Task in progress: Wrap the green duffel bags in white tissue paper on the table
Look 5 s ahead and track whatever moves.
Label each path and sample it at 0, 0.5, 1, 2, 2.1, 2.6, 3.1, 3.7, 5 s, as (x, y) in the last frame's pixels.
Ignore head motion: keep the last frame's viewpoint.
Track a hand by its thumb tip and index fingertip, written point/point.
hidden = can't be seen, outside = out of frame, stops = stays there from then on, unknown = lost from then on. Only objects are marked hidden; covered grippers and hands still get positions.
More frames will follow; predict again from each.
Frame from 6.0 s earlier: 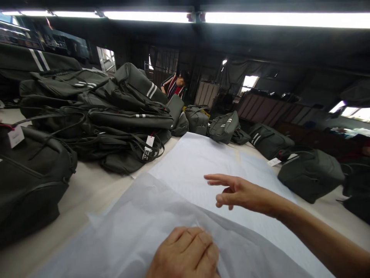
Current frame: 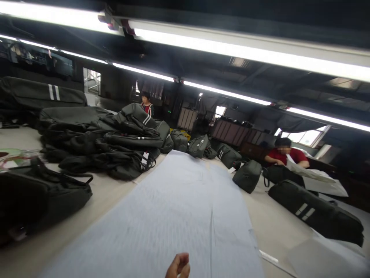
white tissue paper sheet: (162, 224) (162, 224) (184, 189) (181, 188) (182, 188) (167, 193) (165, 195) (165, 196) (130, 202)

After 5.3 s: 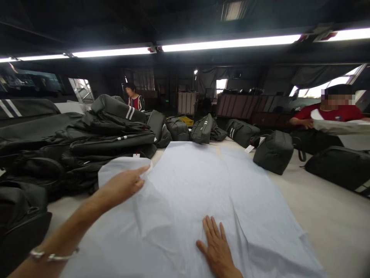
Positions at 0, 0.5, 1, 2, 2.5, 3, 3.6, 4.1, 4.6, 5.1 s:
white tissue paper sheet: (133, 220) (154, 208) (167, 200) (155, 212) (152, 216) (149, 219) (154, 225) stops
left hand: (139, 180)/(147, 168) (201, 201)/(202, 189) (201, 200)/(205, 185) (186, 211)/(181, 194) (185, 207)/(178, 193) (179, 221)/(175, 203) (171, 234)/(169, 212) (170, 235)/(169, 212) (171, 236)/(169, 212) (163, 247)/(165, 219)
right hand: (198, 240)/(202, 220) (207, 206)/(212, 195) (210, 205)/(207, 197) unknown

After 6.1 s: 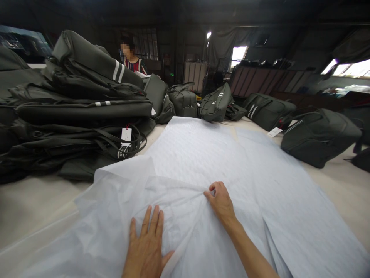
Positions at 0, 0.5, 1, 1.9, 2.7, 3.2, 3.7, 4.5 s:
white tissue paper sheet: (145, 224) (136, 230) (141, 228) (137, 236) (134, 233) (127, 239) (126, 269) (139, 242)
left hand: (163, 245)/(163, 213) (175, 244)/(163, 212) (193, 246)/(190, 216) (209, 257)/(193, 231) (206, 253)/(192, 226) (207, 257)/(193, 226) (206, 258)/(192, 217) (212, 258)/(195, 219)
right hand: (208, 191)/(210, 191) (198, 209)/(197, 192) (193, 211)/(195, 194) unknown

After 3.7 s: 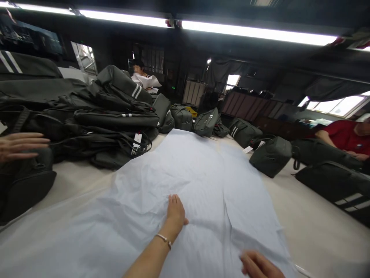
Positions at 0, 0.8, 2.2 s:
white tissue paper sheet: (136, 224) (142, 213) (160, 193)
left hand: (187, 222)/(181, 199) (190, 225)/(182, 202) (185, 181)/(186, 175)
right hand: (226, 231)/(229, 243) (191, 189)/(194, 188) (211, 168)/(213, 169)

